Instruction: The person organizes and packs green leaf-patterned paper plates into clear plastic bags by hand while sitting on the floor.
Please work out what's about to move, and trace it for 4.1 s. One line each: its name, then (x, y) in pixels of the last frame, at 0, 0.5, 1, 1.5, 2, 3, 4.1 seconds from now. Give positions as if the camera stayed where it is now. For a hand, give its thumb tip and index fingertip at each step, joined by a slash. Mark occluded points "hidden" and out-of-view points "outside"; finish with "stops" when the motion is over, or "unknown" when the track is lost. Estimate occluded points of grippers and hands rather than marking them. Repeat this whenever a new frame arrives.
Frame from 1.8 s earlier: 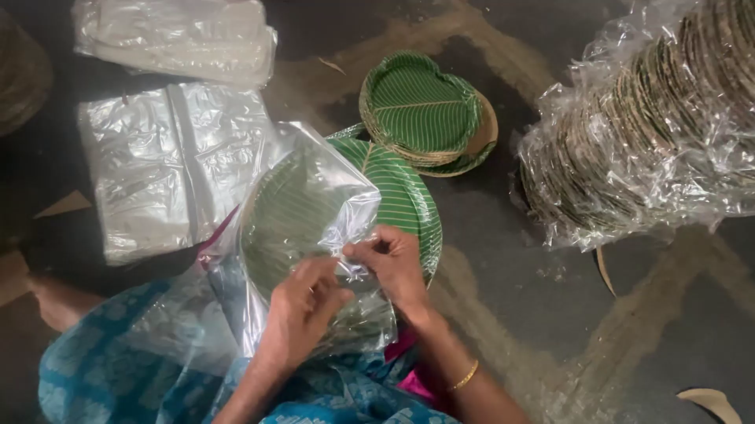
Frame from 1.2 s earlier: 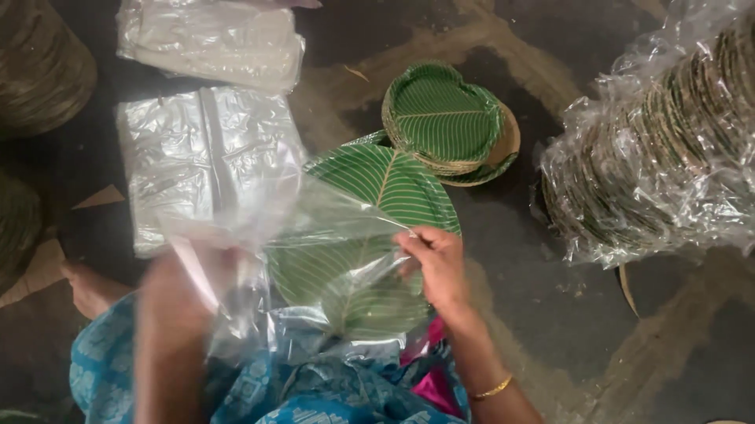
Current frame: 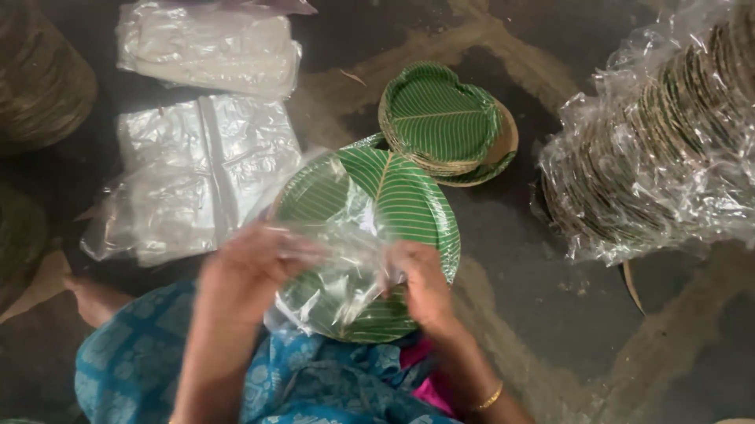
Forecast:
stack of green leaf-patterned paper plates: (366, 244) (366, 244) (366, 244) (366, 244) (366, 244) (369, 254) (312, 211)
clear plastic bag: (336, 241) (263, 254) (281, 227) (311, 96) (340, 103) (357, 178) (323, 220)
left hand: (269, 231)/(280, 228) (342, 257)/(335, 222) (199, 291)/(242, 270) (164, 162)/(152, 97) (262, 172)/(264, 137) (288, 219)/(277, 227) (198, 261)/(195, 258)
right hand: (385, 250)/(382, 266) (322, 272)/(346, 169) (400, 219)/(370, 208) (446, 117)/(482, 79) (422, 163)/(421, 142) (442, 189)/(418, 160) (441, 213)/(441, 196)

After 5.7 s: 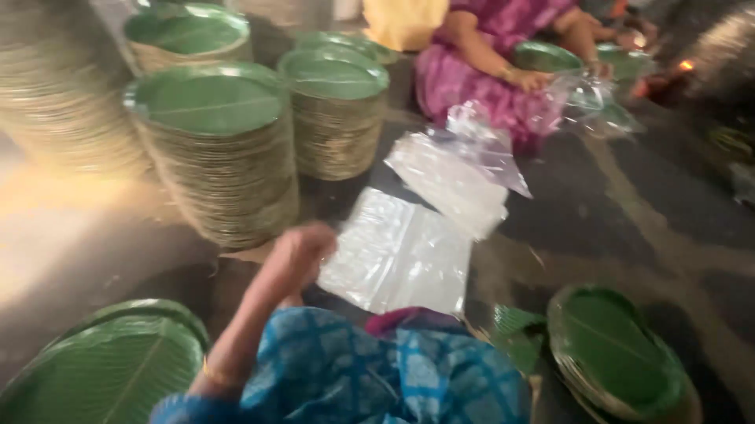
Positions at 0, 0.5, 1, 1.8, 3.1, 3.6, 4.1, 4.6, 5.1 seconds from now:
stack of green leaf-patterned paper plates: (206, 97) (185, 109) (311, 151) (467, 346) (418, 340) (413, 337) (418, 330) (428, 338) (403, 347)
green leaf-patterned paper plate: (106, 377) (106, 377) (106, 377) (106, 377) (106, 377) (106, 377) (106, 377) (56, 423) (89, 339)
left hand: (323, 248)/(329, 245) (214, 159)/(202, 166) (300, 277)/(297, 262) (456, 413)/(464, 384) (425, 384)/(434, 386) (423, 378)/(434, 373) (420, 393)/(427, 364) outside/(168, 412) (18, 421)/(22, 401)

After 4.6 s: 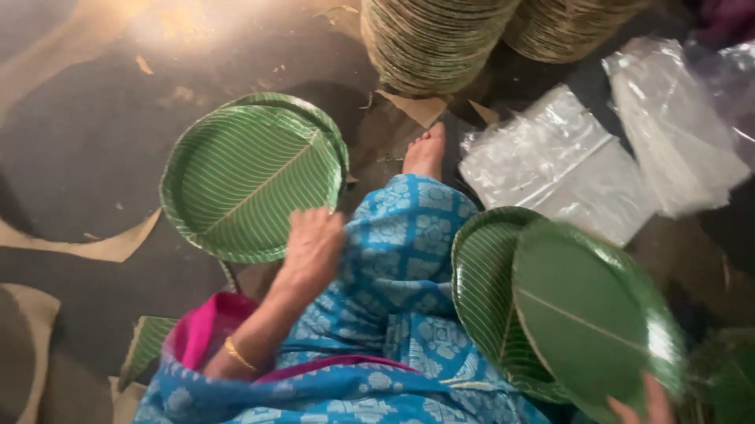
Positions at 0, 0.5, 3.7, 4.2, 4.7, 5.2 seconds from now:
stack of green leaf-patterned paper plates: (578, 312) (553, 306) (611, 321) (611, 321) (587, 353) (560, 331)
green leaf-patterned paper plate: (251, 183) (300, 132) hidden hidden hidden hidden
bunch of green leaf-patterned paper plates: hidden hidden outside outside (567, 116) (609, 346)
left hand: (329, 241)/(337, 231) (264, 186)/(273, 172) outside outside outside (555, 418)/(583, 421)
right hand: (613, 392)/(610, 378) (590, 398)/(584, 380) unknown

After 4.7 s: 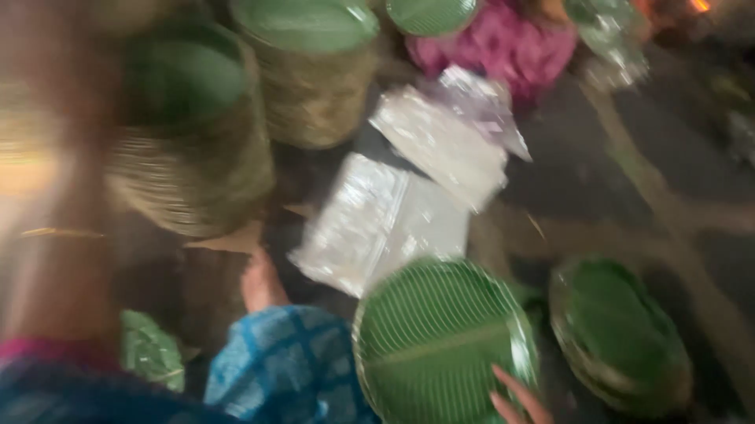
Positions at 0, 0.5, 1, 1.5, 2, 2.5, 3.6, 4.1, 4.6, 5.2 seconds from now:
stack of green leaf-patterned paper plates: (446, 347) (434, 336) (432, 337) (463, 330) (463, 330) (457, 326) (454, 331) (455, 324) (460, 330) (465, 330)
bunch of green leaf-patterned paper plates: (311, 195) (460, 326) (444, 323) (414, 333) (347, 328) (404, 336) (401, 335) (404, 336) (409, 337) (402, 332)
left hand: (156, 84)/(158, 74) outside/(460, 416) outside (424, 393)/(423, 369) (311, 373)/(320, 349) (418, 410)/(417, 384) (422, 407)/(416, 379) (429, 412)/(428, 383) outside/(433, 384) (391, 410)/(392, 363)
right hand: (503, 407)/(500, 382) (505, 390)/(511, 370) (526, 395)/(520, 379) (452, 398)/(455, 352) (436, 418)/(452, 358) outside/(441, 364) outside/(442, 374) (445, 421)/(443, 379) (453, 403)/(448, 373) (455, 408)/(455, 373)

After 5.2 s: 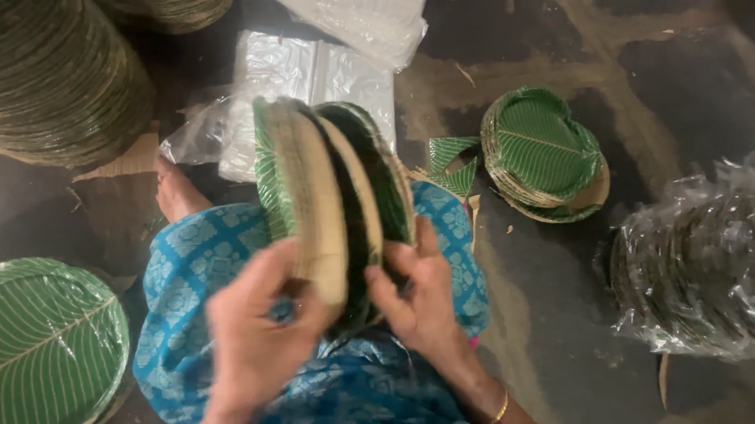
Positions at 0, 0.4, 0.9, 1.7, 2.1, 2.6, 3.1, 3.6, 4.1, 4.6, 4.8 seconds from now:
clear plastic bag: (210, 135) (210, 135) (210, 135) (210, 135) (210, 135) (224, 125) (304, 105) (499, 215) (478, 219) (553, 188) (568, 185)
stack of green leaf-patterned paper plates: (377, 200) (367, 201) (426, 226) hidden hidden hidden hidden hidden hidden hidden hidden
bunch of green leaf-patterned paper plates: (301, 212) (252, 215) (326, 169) (447, 249) (457, 248) (444, 242) (442, 247) (461, 240) stops
left hand: (305, 291)/(295, 246) (268, 293)/(241, 248) (321, 281)/(311, 237) (391, 211)/(388, 207) (395, 216)/(382, 203) (220, 135)/(211, 113) (262, 110)/(270, 131) (344, 206)/(344, 222) (309, 197)/(305, 190) (405, 255)/(418, 213) (393, 205)/(393, 203)
right hand: (371, 275)/(372, 244) (353, 279)/(359, 240) (488, 262)/(497, 208) (497, 284)/(520, 244) (430, 250)/(471, 190) (385, 242)/(415, 192) (382, 245)/(411, 196) (479, 237)/(481, 183) (486, 231)/(507, 206) (505, 213)/(523, 191) (481, 229)/(540, 177)

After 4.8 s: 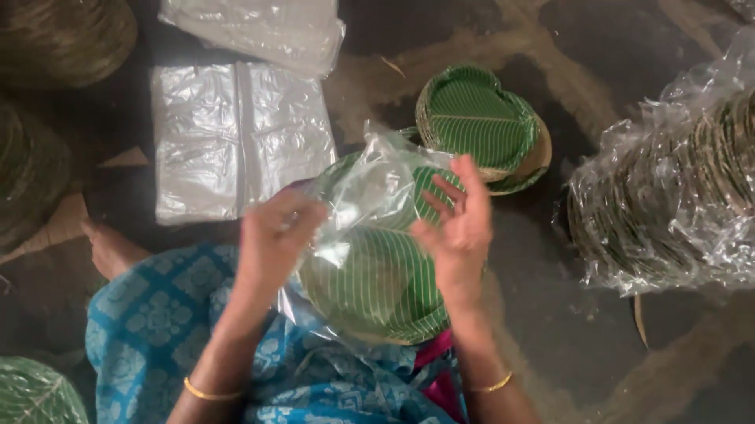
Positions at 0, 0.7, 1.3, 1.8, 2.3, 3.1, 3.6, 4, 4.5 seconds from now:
clear plastic bag: (366, 218) (331, 221) (349, 231) (376, 246) (386, 247) (409, 242) (421, 230) (397, 248) (393, 245)
left hand: (325, 217)/(325, 215) (265, 203)/(221, 183) (376, 297)/(385, 278) (400, 364)/(405, 349) (278, 269)/(263, 252) (296, 283)/(285, 258) (302, 212)/(295, 199) (288, 261)/(290, 238) (292, 308)/(301, 264)
right hand: (411, 225)/(457, 160) (364, 313)/(391, 243) (455, 248)/(430, 255) (491, 221)/(490, 217) (499, 229)/(493, 225) (475, 261)/(467, 230) (516, 240)/(508, 218) (510, 238)/(506, 215) (514, 223)/(507, 215)

